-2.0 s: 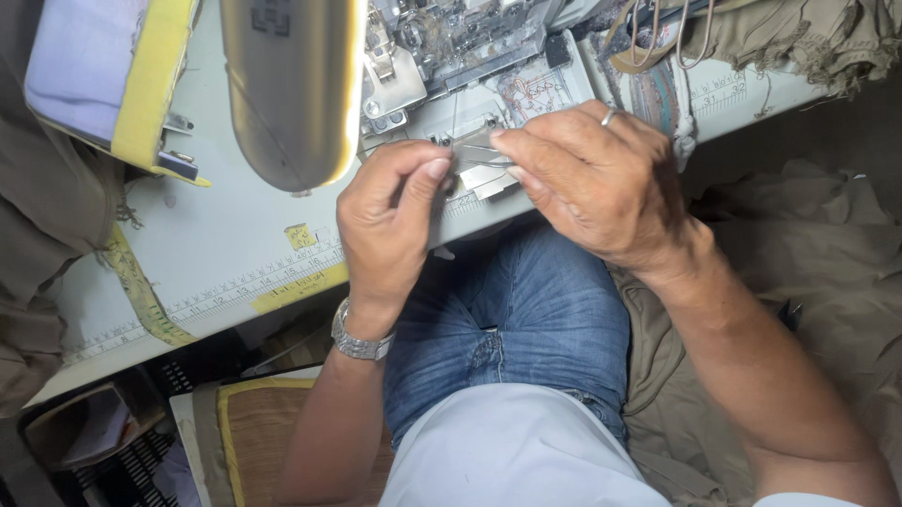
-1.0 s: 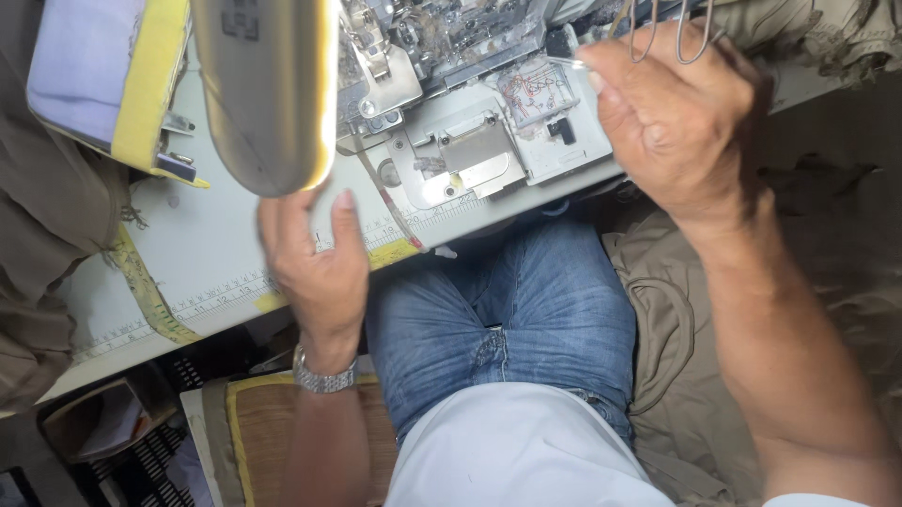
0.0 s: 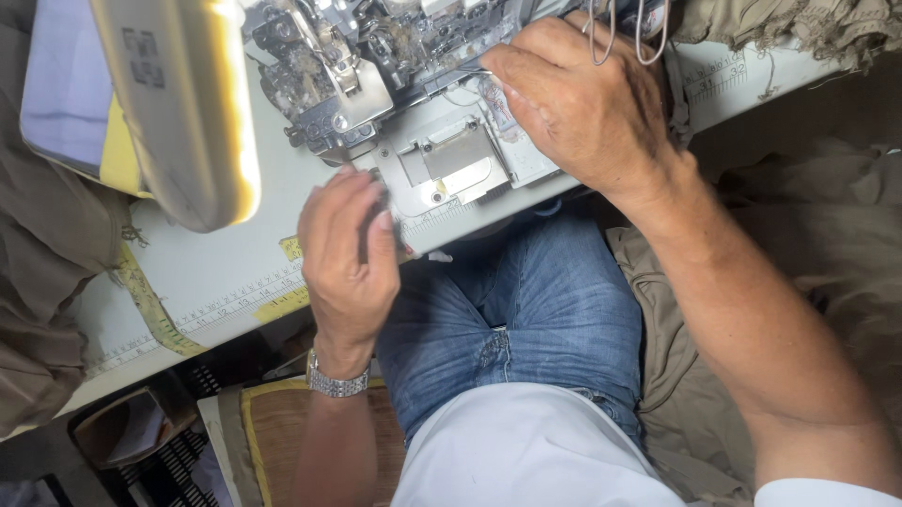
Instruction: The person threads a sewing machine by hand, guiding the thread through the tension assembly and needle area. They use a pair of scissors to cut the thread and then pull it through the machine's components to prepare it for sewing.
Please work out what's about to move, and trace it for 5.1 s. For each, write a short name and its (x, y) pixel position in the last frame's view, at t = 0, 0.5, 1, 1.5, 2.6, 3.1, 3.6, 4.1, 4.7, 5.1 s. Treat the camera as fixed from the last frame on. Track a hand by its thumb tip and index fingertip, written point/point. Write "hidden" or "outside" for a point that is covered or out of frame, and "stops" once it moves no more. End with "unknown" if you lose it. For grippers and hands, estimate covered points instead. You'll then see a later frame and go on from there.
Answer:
curved metal tweezers: (482, 70) (470, 65) (463, 65) (473, 63) (466, 65) (461, 66) (477, 112) (467, 154) (447, 159) (486, 71)
thin sewing thread: (462, 97) (460, 98) (460, 100) (461, 102) (461, 103) (460, 104) (454, 104) (455, 119) (443, 121) (456, 113)
left hand: (383, 222)/(383, 198) (384, 220)/(387, 208) (385, 221)/(392, 210) (385, 221)/(394, 212) (387, 221)/(393, 212) (387, 222)/(396, 211) (393, 219)/(391, 201) (431, 175)/(434, 162) (420, 173)/(425, 174) (401, 178)/(391, 147)
right hand: (515, 64)/(490, 64) (512, 63)/(482, 64) (496, 65)/(473, 63) (510, 67)/(481, 57) (496, 59)/(476, 61) (496, 64)/(474, 64) (497, 109)/(477, 108) (489, 146)/(479, 150) (466, 159)/(458, 152) (510, 64)/(495, 66)

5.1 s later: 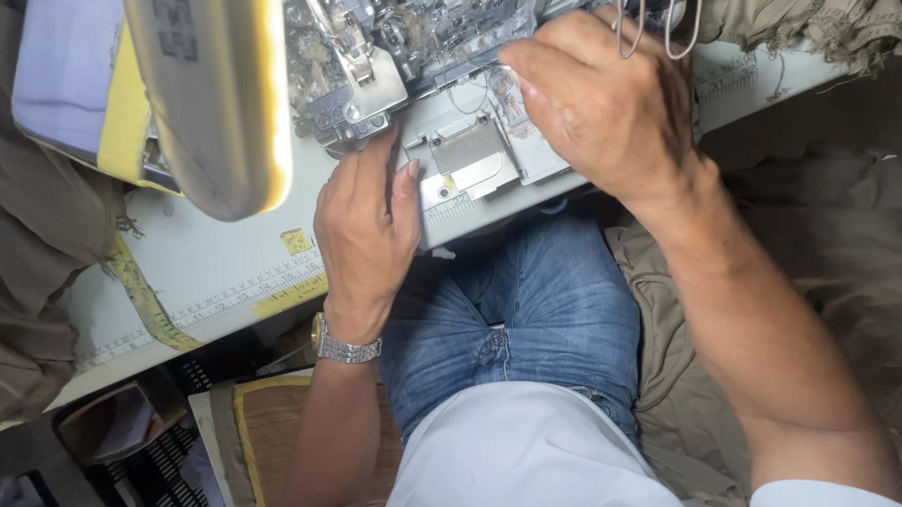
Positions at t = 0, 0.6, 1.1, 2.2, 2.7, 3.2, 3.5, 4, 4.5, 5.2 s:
curved metal tweezers: (499, 65) (475, 56) (472, 56) (476, 59) (469, 58) (464, 57) (471, 59) (467, 59) (458, 67) (483, 191)
thin sewing thread: (467, 107) (466, 99) (467, 100) (467, 101) (467, 101) (466, 101) (467, 102) (465, 100) (460, 96) (439, 130)
left hand: (409, 172)/(399, 141) (409, 177)/(409, 176) (410, 179)/(411, 178) (411, 179)/(413, 181) (411, 179)/(413, 181) (412, 178)/(416, 180) (414, 180)/(417, 181) (415, 178)/(418, 182) (414, 179)/(417, 183) (442, 212)/(450, 203)
right hand: (523, 58)/(508, 60) (499, 60)/(486, 52) (499, 61)/(483, 53) (504, 63)/(486, 54) (497, 57)/(480, 55) (493, 63)/(474, 51) (502, 67)/(481, 54) (495, 70)/(479, 54) (480, 59)/(468, 64) (508, 217)/(494, 179)

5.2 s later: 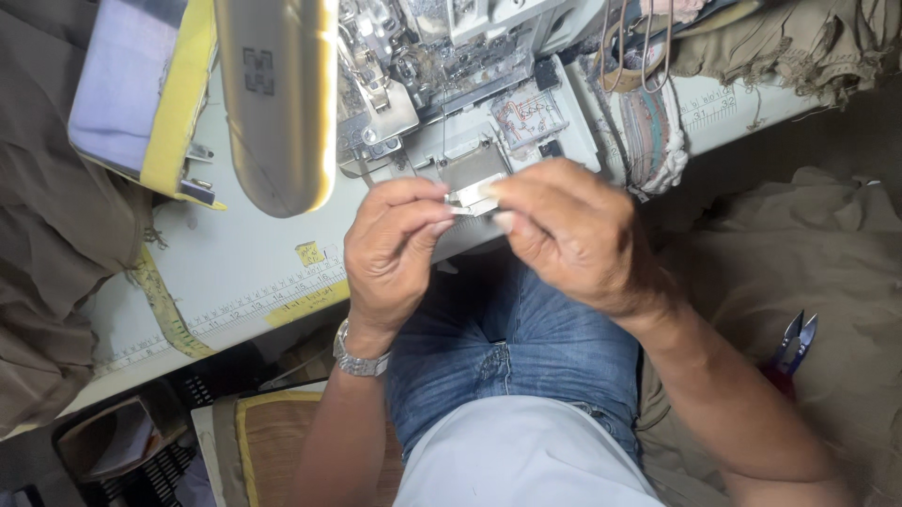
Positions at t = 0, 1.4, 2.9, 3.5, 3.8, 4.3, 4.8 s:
curved metal tweezers: (483, 207) (482, 195) (445, 95) (436, 85) (437, 82) (435, 77) (449, 75)
thin sewing thread: (444, 152) (446, 159) (444, 140) (446, 138) (448, 138) (448, 142) (444, 133)
left hand: (446, 226)/(453, 219) (459, 229)/(452, 192) (398, 205)/(396, 215) stops
right hand: (505, 230)/(494, 196) (497, 215)/(485, 194) (452, 106)/(447, 118) (444, 98)/(438, 106) (444, 96)/(440, 105) (440, 91)/(435, 92) (460, 102)/(450, 88)

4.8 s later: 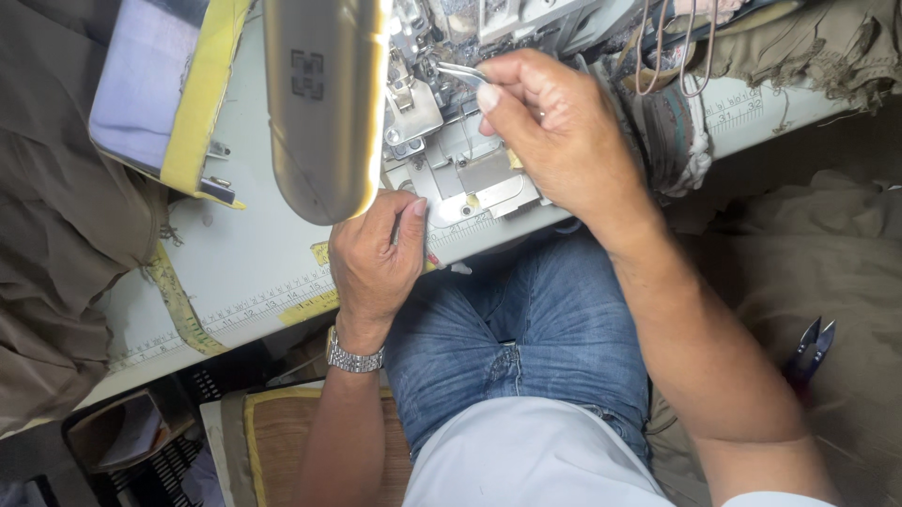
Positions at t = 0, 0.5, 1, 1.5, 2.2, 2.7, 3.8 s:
curved metal tweezers: (472, 75) (487, 72) (473, 68) (482, 62) (522, 156) (578, 161) (506, 144)
thin sewing thread: (465, 134) (465, 125) hidden hidden (478, 141) (437, 193) (447, 164)
left hand: (418, 208)/(417, 220) (420, 210)/(418, 221) (420, 212)/(416, 223) (421, 215)/(418, 224) (474, 168)/(484, 143) (427, 243)/(448, 243) (425, 216)/(429, 198)
right hand: (483, 102)/(472, 88) (496, 95)/(479, 97) (480, 79)/(467, 89) (488, 81)/(482, 96) (534, 170)/(528, 181) (580, 181)/(569, 167) (525, 168)/(523, 182)

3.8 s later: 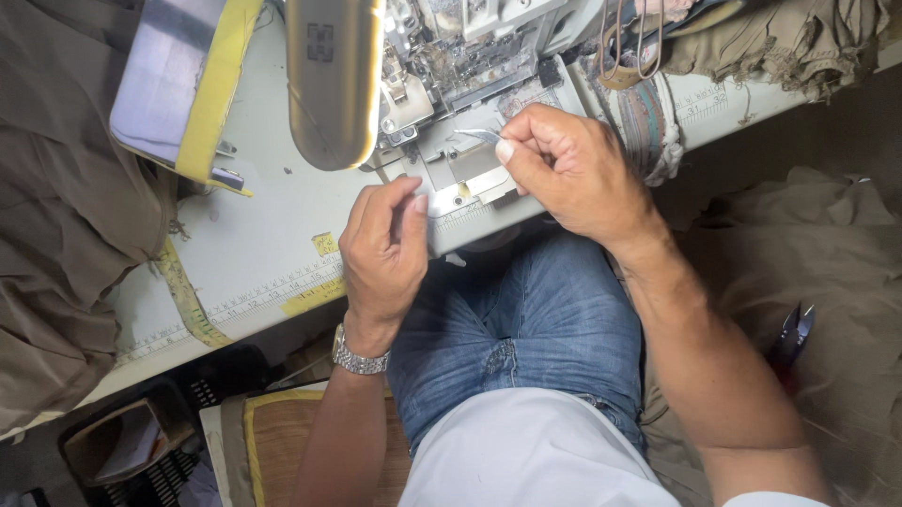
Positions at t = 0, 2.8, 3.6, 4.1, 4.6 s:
curved metal tweezers: (490, 137) hidden (508, 160) (510, 167) (482, 94)
thin sewing thread: (437, 156) (446, 160) (475, 154) (477, 160) hidden
left hand: (417, 203)/(421, 188) (448, 192)/(457, 192) (487, 183)/(494, 183) (482, 185)/(493, 182) (331, 219)/(331, 203)

